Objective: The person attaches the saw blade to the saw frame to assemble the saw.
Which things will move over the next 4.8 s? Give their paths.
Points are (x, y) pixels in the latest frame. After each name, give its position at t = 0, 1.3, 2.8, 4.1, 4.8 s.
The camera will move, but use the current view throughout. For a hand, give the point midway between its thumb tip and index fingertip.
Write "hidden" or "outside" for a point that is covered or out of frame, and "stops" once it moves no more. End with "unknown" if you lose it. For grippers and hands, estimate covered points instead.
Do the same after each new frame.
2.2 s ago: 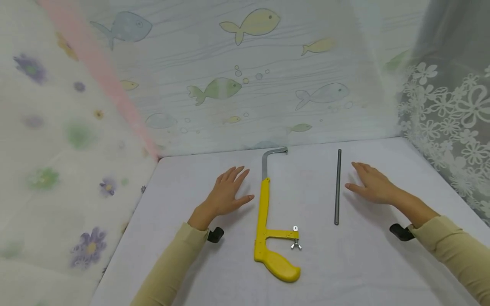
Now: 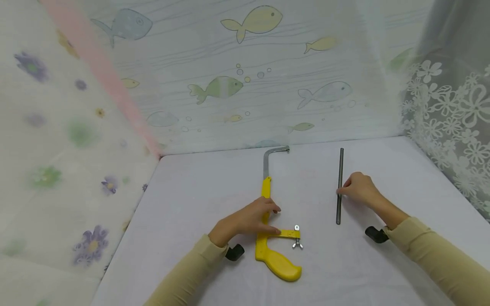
dark gray saw blade: (340, 186) (339, 188) (337, 189) (316, 189) (305, 186)
left hand: (278, 223) (286, 236) stops
right hand: (338, 192) (340, 190) (338, 191) (314, 193) (304, 190)

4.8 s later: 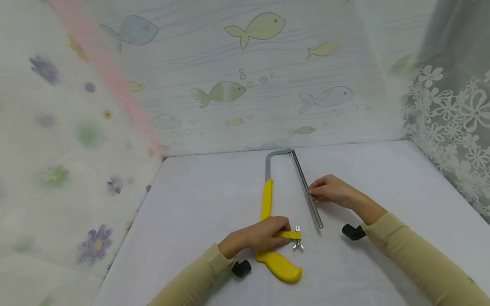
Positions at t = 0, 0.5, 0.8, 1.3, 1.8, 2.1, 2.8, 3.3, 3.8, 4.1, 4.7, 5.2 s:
dark gray saw blade: (307, 189) (304, 187) (303, 188) (303, 188) (302, 189) (298, 188) (294, 190) stops
right hand: (305, 192) (303, 190) (302, 192) (301, 192) (300, 194) (296, 195) (292, 197) (293, 198) (296, 204) (301, 216) (301, 241) (300, 246)

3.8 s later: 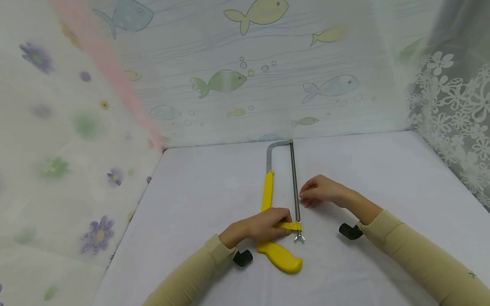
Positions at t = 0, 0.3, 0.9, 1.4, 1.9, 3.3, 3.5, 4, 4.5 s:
right hand: (298, 196) (302, 208) (302, 234) (301, 238) (302, 245) (300, 247) (302, 247) (302, 247) (297, 244)

